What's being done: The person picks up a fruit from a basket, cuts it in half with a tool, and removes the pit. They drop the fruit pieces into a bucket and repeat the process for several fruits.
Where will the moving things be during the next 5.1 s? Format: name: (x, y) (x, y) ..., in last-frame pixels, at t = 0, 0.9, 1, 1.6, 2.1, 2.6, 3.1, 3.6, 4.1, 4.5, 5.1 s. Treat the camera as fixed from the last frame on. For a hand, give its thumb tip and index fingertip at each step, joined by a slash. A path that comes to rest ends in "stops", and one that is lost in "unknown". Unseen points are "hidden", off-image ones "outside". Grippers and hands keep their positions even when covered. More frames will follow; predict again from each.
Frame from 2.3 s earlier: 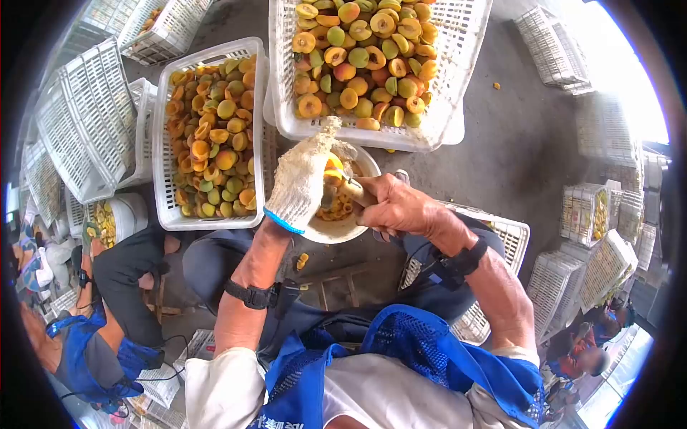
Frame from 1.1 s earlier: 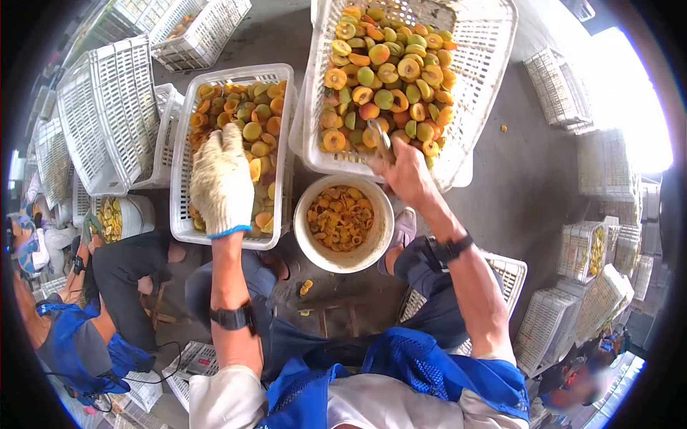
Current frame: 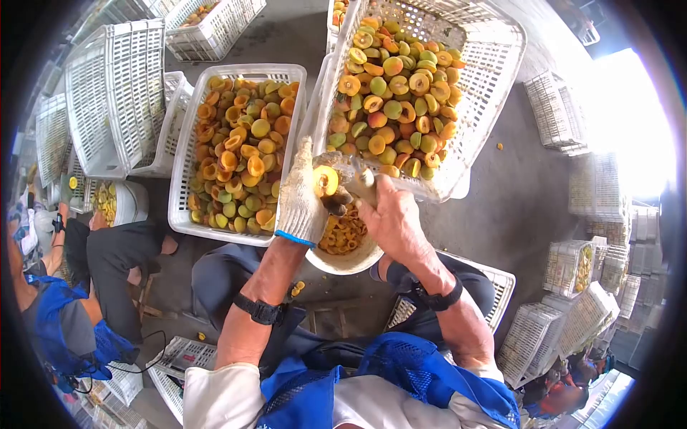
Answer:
wooden-handled pitting tool: (365, 184) (371, 237) (368, 240) (369, 240) (390, 138) (382, 140) (377, 188) (355, 197) (367, 224) (351, 246) (400, 160)
peach half: (325, 180) (359, 215) (360, 216) (317, 183) (253, 158) hidden hidden hidden hidden hidden hidden
peach half: hidden hidden hidden hidden (378, 143) (364, 158) (339, 187) (343, 189) (357, 203) (333, 182) (257, 162)
left hand: (305, 146)/(330, 158) (351, 216)/(361, 186) (352, 218)/(364, 187) (318, 166)/(315, 143) (243, 141)/(232, 120) (314, 160)/(317, 161) (332, 161)/(347, 160) (332, 183)/(332, 161) (343, 208)/(351, 179) (328, 147)/(347, 162) (240, 145)/(240, 121)
right hand: (363, 203)/(374, 192) (375, 261)/(379, 254) (372, 270)/(374, 267) (367, 270)/(367, 264) (389, 153)/(397, 147) (366, 163)/(379, 147) (375, 206)/(384, 190) (372, 219)/(373, 210) (373, 244)/(373, 236) (352, 277)/(347, 274) (401, 174)/(410, 168)

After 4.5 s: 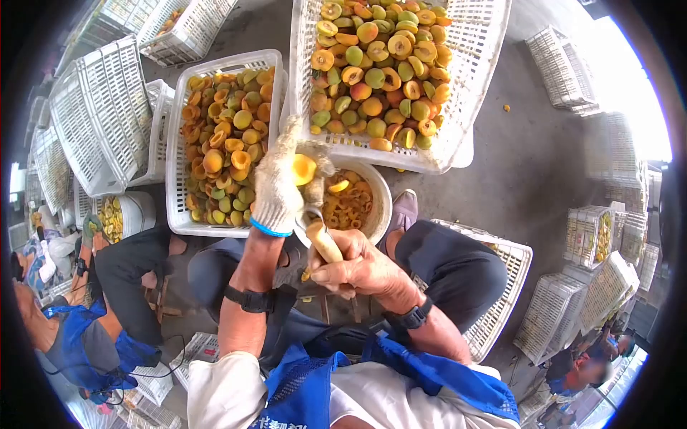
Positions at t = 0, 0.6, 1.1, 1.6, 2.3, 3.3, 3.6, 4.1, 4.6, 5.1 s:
wooden-handled pitting tool: (321, 238) (387, 132) (382, 132) (365, 135) (354, 170) (354, 213) (341, 215) (341, 194) (344, 241) (444, 139)
peach half: (303, 168) (230, 157) hidden hidden hidden hidden hidden hidden hidden hidden
peach half: (380, 144) (380, 144) (377, 143) (354, 151) (305, 171) (331, 193) (325, 183) (328, 176) (315, 197) (276, 187)
left hand: (290, 131)/(318, 144) (211, 144)/(208, 120) (289, 163)/(294, 140) (348, 198)/(360, 168) (287, 145)/(312, 139) (322, 192)/(330, 156) (318, 190)/(323, 159) (316, 184)/(324, 160) (315, 189)/(325, 167) (256, 168)/(254, 153)
right hand: (322, 273)/(321, 268) (390, 148)/(400, 139) (384, 144)/(393, 135) (374, 143)/(377, 131) (353, 193)/(361, 172) (355, 243)/(358, 226) (339, 238)/(332, 232) (349, 219)/(358, 203) (348, 270)/(349, 261) (426, 158)/(431, 156)

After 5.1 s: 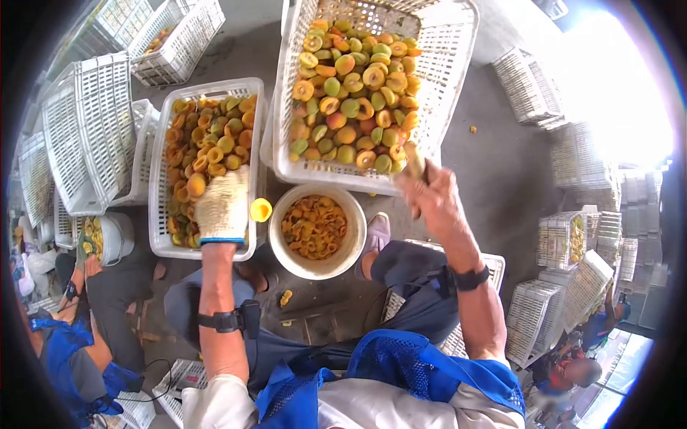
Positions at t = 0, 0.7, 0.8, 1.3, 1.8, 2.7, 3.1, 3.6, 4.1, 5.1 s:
wooden-handled pitting tool: (413, 161) (366, 68) (381, 74) (317, 187) (324, 205) (337, 232) (336, 224) (331, 225) stops
left hand: (241, 192)/(239, 178) (238, 184)/(232, 164) (244, 181)/(238, 161) (316, 211)/(314, 181) (282, 174)/(304, 181) (309, 222)/(314, 195) (311, 218)/(317, 191) (314, 210)/(320, 182) (314, 198)/(316, 177) (312, 200)/(313, 178)
right hand: (398, 178)/(402, 176) (370, 88)/(377, 72) (369, 95)/(381, 83) (312, 213)/(320, 194) (338, 231)/(337, 212) (342, 260)/(340, 254) (339, 244)/(346, 231) (346, 244)/(349, 232) (345, 242)/(346, 230) (351, 238)/(351, 229)

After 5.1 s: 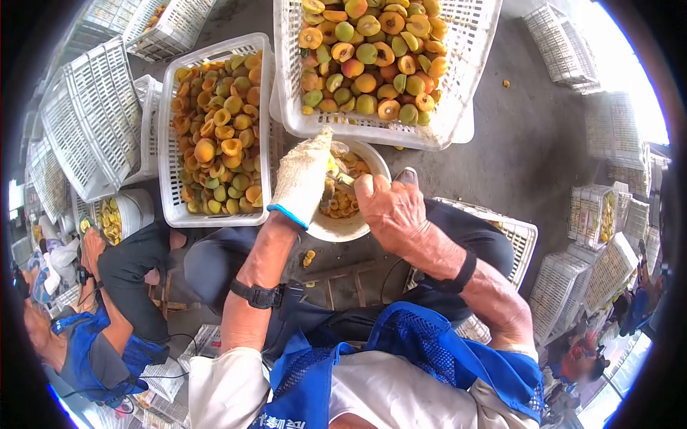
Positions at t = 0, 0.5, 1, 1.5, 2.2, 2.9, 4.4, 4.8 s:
wooden-handled pitting tool: (346, 179) (354, 205) (414, 54) (369, 41) (334, 112) (339, 156) (339, 177) (345, 191)
peach half: (332, 166) (285, 151) hidden hidden hidden hidden hidden hidden
left hand: (325, 157)/(326, 132) (287, 144)/(287, 119) (188, 150)/(215, 153) (239, 125)/(261, 137) (298, 130)/(327, 135) (308, 147)/(306, 123) (322, 164)/(323, 144) (320, 174)/(325, 139)
right hand: (371, 201)/(371, 190) (368, 222)/(379, 207) (404, 71)/(416, 69) (378, 66)/(380, 38) (325, 157)/(341, 135) (358, 192)/(359, 171) (356, 207)/(360, 191) (360, 223)/(357, 204)

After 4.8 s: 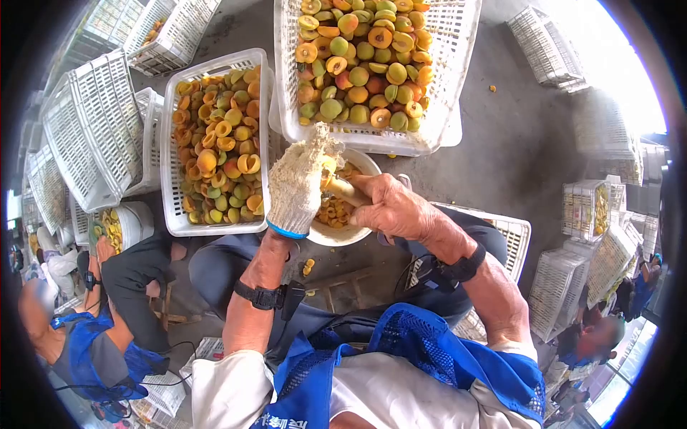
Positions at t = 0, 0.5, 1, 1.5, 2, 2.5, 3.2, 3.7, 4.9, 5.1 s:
wooden-handled pitting tool: (343, 190) (320, 188) (342, 217) (338, 222) (353, 56) (344, 57) (306, 151) (353, 110) (315, 161) (322, 161)
peach half: (327, 168) (312, 160) (270, 162) (178, 173) hidden hidden hidden hidden hidden hidden
peach half: hidden hidden hidden hidden hidden hidden (301, 187) (269, 153) (306, 152) (310, 150)
left hand: (320, 177)/(324, 144) (307, 161)/(313, 161) (251, 141)/(260, 123) (163, 157)/(166, 158) (247, 138)/(257, 156) (272, 152)/(270, 143) (289, 147)/(315, 141) (245, 120)/(282, 120) (294, 149)/(298, 145) (306, 150)/(280, 115)
right hand: (358, 218)/(355, 203) (323, 221)/(324, 213) (343, 241)/(355, 233) (332, 239)/(341, 222) (338, 74)/(355, 64) (333, 72)/(350, 64) (303, 190)/(302, 141) (334, 148)/(354, 144) (336, 187)/(339, 171) (333, 188)/(335, 172)

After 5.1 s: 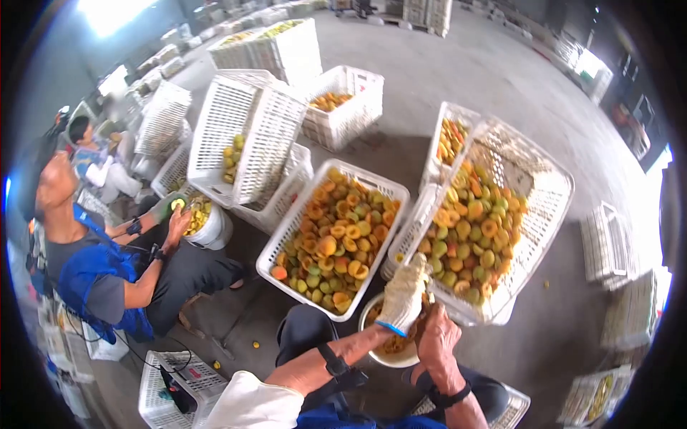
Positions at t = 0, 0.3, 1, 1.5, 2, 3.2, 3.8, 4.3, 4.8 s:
wooden-handled pitting tool: (427, 300) (429, 310) (456, 308) (441, 327) (434, 319) (468, 267) (464, 230) (445, 256) (426, 254)
peach half: (419, 289) (426, 289) (447, 290) (443, 288) (439, 286) hidden hidden hidden hidden
left hand: (422, 288)/(422, 259) (425, 286)/(426, 263) (436, 301)/(446, 275) (438, 318)/(453, 299) (432, 306)/(444, 288) (352, 264)/(356, 252) (384, 254)/(380, 250) (385, 235)/(391, 253) (404, 258)/(408, 270)
right hand: (425, 320)/(432, 310) (426, 327)/(433, 312) (442, 334)/(446, 318) (439, 347)/(436, 338) (428, 333)/(434, 321) (456, 281)/(465, 282) (449, 237)/(454, 235) (439, 272)/(446, 269) (419, 269)/(430, 252)

